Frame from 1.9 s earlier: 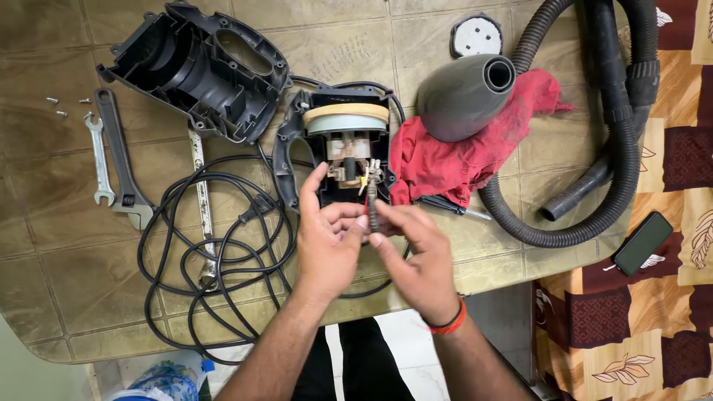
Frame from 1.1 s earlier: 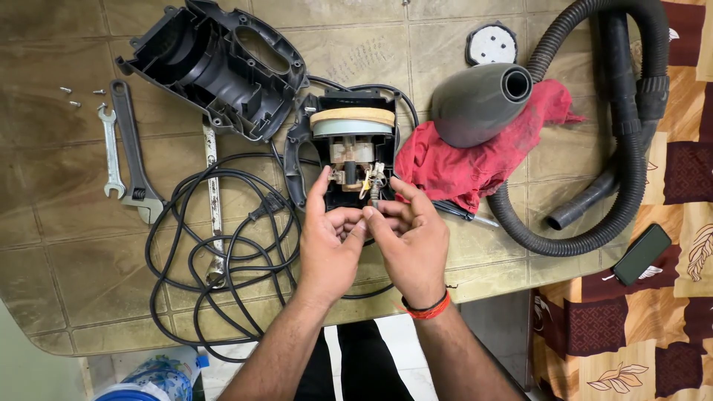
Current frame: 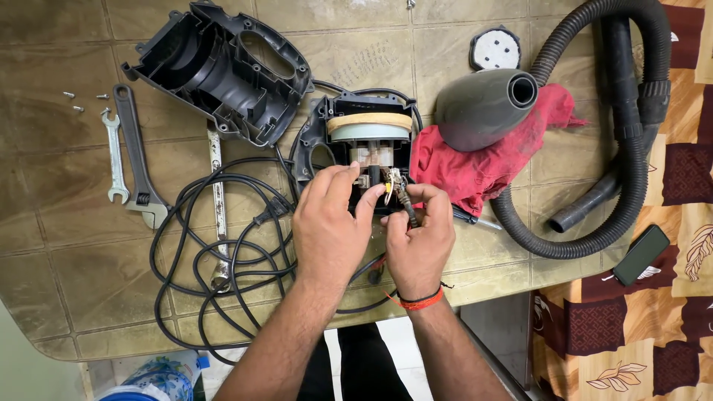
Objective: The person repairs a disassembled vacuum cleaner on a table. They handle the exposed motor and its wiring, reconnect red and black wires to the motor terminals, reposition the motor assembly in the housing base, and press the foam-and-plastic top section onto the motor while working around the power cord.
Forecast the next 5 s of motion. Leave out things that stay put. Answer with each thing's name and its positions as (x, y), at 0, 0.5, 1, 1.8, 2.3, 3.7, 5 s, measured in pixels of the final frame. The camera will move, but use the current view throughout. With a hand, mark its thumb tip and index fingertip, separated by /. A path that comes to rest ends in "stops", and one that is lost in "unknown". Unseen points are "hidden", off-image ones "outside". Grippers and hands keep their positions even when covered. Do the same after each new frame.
black plastic housing half with handle: (330, 150) (345, 156) (346, 158) (336, 158) (336, 158) (323, 160) (333, 150)
red wires with switch: (379, 263) (395, 241) (397, 249) (420, 259) (389, 250) (373, 209) (385, 205)
left hand: (378, 189)/(355, 167) (378, 235)/(372, 218) (381, 260)/(388, 261) (418, 298)/(401, 247) (396, 274)/(405, 263) (368, 228)/(363, 216) (373, 197)/(372, 173)
right hand: (401, 210)/(412, 188) (409, 202)/(417, 179) (416, 201)/(418, 176) (407, 209)/(408, 180) (411, 213)/(407, 187) (399, 221)/(409, 191) (410, 196)/(419, 183)

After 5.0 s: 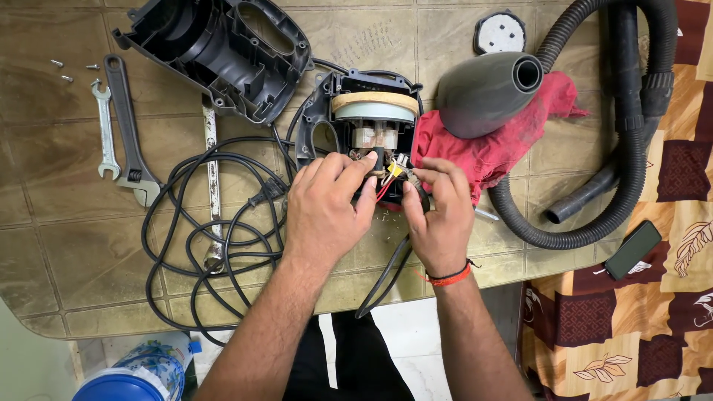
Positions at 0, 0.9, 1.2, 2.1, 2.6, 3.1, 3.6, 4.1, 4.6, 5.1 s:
vacuum motor with foam ring: (373, 126) (353, 128) (355, 128) (364, 127) (374, 125) (372, 126) (363, 128) stops
red wires with switch: (383, 189) (349, 206) (351, 205) (374, 207) (381, 195) (386, 186) (376, 183) hidden hidden hidden
left hand: (371, 182)/(371, 157) (344, 176)/(341, 160) (344, 176)/(341, 158) (373, 208)/(354, 154) (382, 186)/(370, 159) (387, 181)/(369, 155) (380, 181)/(355, 158) (375, 183)/(353, 158) (367, 186)/(350, 162) (384, 176)/(351, 168)
right hand: (409, 182)/(418, 168) (363, 218)/(365, 195) (373, 215)/(384, 191) (404, 199)/(415, 189) (410, 196)/(419, 184) (407, 189)/(415, 179) (395, 204)/(410, 187) (376, 221)/(392, 203) (387, 213)/(393, 193) (379, 221)/(381, 206)

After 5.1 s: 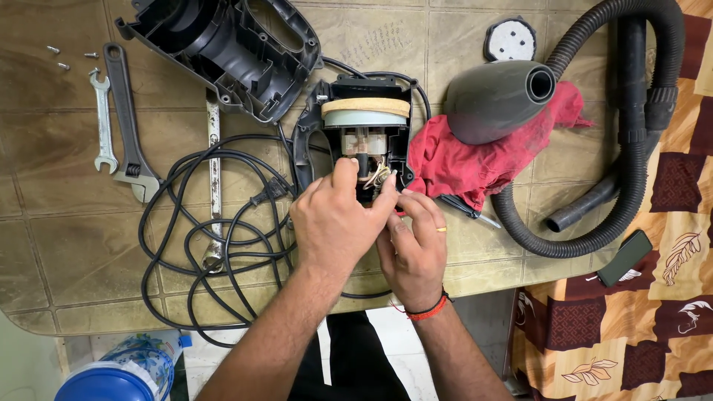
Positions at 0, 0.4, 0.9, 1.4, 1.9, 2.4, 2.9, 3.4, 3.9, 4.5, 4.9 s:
vacuum motor with foam ring: (364, 131) (366, 132) (365, 130) (366, 130) (369, 130) (378, 133) (368, 129) (377, 126) (409, 115) (449, 73) (444, 64)
black plastic housing half with handle: (328, 138) (329, 138) (328, 138) (329, 138) (330, 138) (341, 131) (341, 135) (346, 135) (363, 139) (341, 153) (341, 153)
black power cord: (218, 229) (218, 230) (218, 229) (217, 231) (216, 232) (202, 245) stops
red wires with switch: hidden hidden (397, 215) (376, 211) (375, 211) (336, 237) (336, 237) (336, 237) (336, 237) (336, 237) (369, 211)
left hand: (389, 179)/(356, 170) (387, 178)/(357, 177) (388, 175)/(356, 168) (368, 166)/(355, 167) (369, 170)/(355, 173) (343, 182)/(325, 142) (358, 146)/(312, 123) (364, 146)/(322, 111) (368, 144)/(332, 99) (409, 207)/(378, 146) (354, 183)/(353, 179)
right hand: (381, 224)/(385, 209) (391, 227)/(402, 219) (415, 212)/(416, 213) (418, 215)/(417, 205) (384, 211)/(410, 190) (379, 193)/(432, 120) (381, 175)/(380, 86) (386, 177)/(399, 89) (403, 172)/(440, 67) (431, 144)/(495, 16) (433, 152)/outside

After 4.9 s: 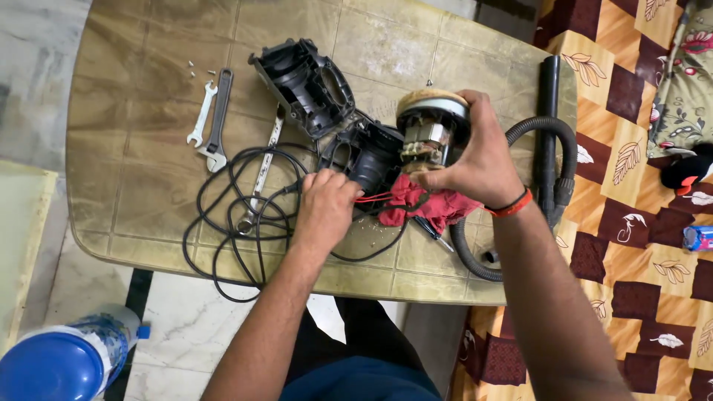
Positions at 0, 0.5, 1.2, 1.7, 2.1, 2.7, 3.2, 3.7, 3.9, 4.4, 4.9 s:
vacuum motor with foam ring: (430, 128) (405, 113) (424, 130) (419, 132) (416, 136) (448, 189) (466, 218) (455, 235) (444, 225) (410, 177) (418, 174)
black plastic housing half with handle: (304, 88) (304, 88) (304, 88) (304, 88) (304, 88) (302, 84) (323, 101) (367, 160) (370, 173) (360, 171) (363, 166)
red wires with switch: (374, 197) (356, 180) (362, 162) (360, 156) (356, 167) (365, 217) (364, 260) (346, 339) (334, 366) (321, 315) (322, 312)
left hand: (358, 194)/(357, 192) (330, 176)/(331, 168) (325, 124)/(320, 114) (342, 127)/(310, 93) (343, 153)/(310, 117) (315, 107)/(276, 108) (324, 144)/(297, 115) (353, 192)/(337, 161) (363, 203)/(364, 183) (376, 223)/(363, 173) (375, 219)/(364, 164)
right hand: (416, 177)/(453, 100) (389, 151)/(429, 85) (418, 166)/(442, 104) (402, 163)/(438, 110) (399, 167)/(434, 113) (435, 235)/(467, 161) (450, 272)/(492, 181) (431, 292)/(483, 194) (418, 286)/(472, 183) (406, 239)/(434, 135) (410, 233)/(445, 128)

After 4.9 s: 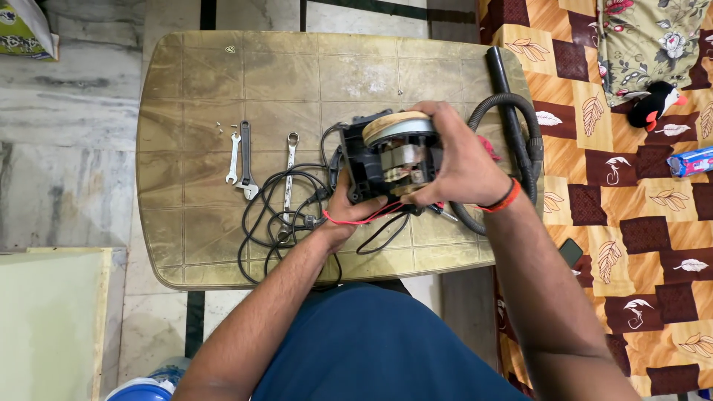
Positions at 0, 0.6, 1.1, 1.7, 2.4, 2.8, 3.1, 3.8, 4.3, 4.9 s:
vacuum motor with foam ring: (402, 150) (463, 148) (433, 156) (401, 163) (385, 195) (378, 199) (383, 199) (443, 235) (443, 228) (421, 208)
black plastic housing half with handle: (363, 163) (341, 157) (315, 178) (314, 179) (314, 178) (318, 184) (346, 199) (406, 238) (395, 205) (384, 188)
red wires with switch: (356, 222) (385, 223) (370, 223) (353, 222) (357, 247) (354, 251) (360, 252) (411, 283) (401, 266) (391, 244)
left hand: (383, 202)/(365, 165) (364, 190)/(324, 167) (353, 188)/(313, 191) (294, 218)/(272, 208) (292, 190)/(272, 181) (301, 164)/(295, 144) (360, 162)/(357, 135) (397, 218)/(403, 210) (390, 187)/(396, 169) (363, 163)/(350, 162)
right hand: (409, 196)/(411, 114) (443, 194)/(485, 120) (415, 202)/(453, 129) (391, 209)/(420, 131) (391, 231)/(387, 161) (389, 237)/(380, 174) (395, 235)/(385, 181) (449, 276)/(453, 209) (446, 264)/(453, 201) (419, 238)/(430, 183)

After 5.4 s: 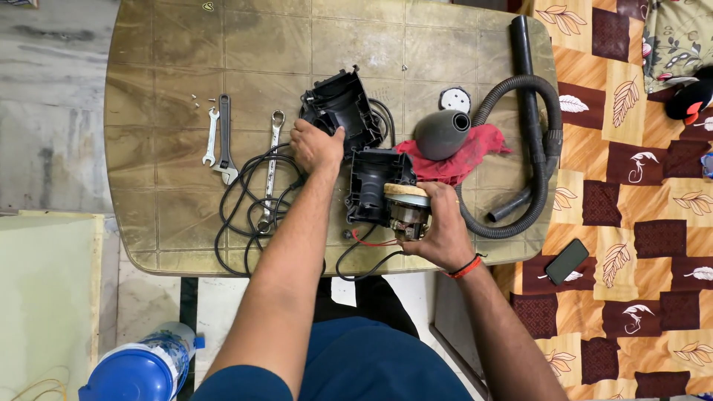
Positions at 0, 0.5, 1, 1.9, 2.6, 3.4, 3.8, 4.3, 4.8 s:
vacuum motor with foam ring: (408, 208) (405, 204) (382, 189) (366, 182) (371, 180) (371, 180) (369, 178) (375, 176) (378, 163)
black plastic housing half with handle: (340, 111) (333, 104) (279, 70) (279, 79) stops
black plastic housing half with handle: (374, 186) (374, 186) (374, 186) (357, 186) (378, 193) (377, 189) (382, 187) (390, 187) (368, 203)
black power cord: (262, 200) (262, 200) (262, 200) (262, 200) (262, 200) (278, 201) (268, 200) (278, 195) (277, 202)
red wires with switch: (374, 243) (370, 241) (355, 231) (377, 225) (377, 221) (372, 221) (359, 222) (359, 222) hidden
left hand: (343, 130)/(303, 126) (332, 114)/(291, 98) (281, 79)/(232, 62) (369, 213)/(350, 201) (367, 215)/(351, 200) (354, 231)/(336, 203) (349, 158)/(352, 131) (384, 177)/(375, 159) (367, 159)/(359, 141)
right hand: (404, 241)/(419, 184) (401, 237)/(417, 179) (384, 222)/(392, 164) (377, 210)/(370, 159) (399, 213)/(420, 175) (393, 219)/(402, 212) (380, 221)/(395, 201) (376, 224)/(387, 201) (422, 215)/(396, 190)

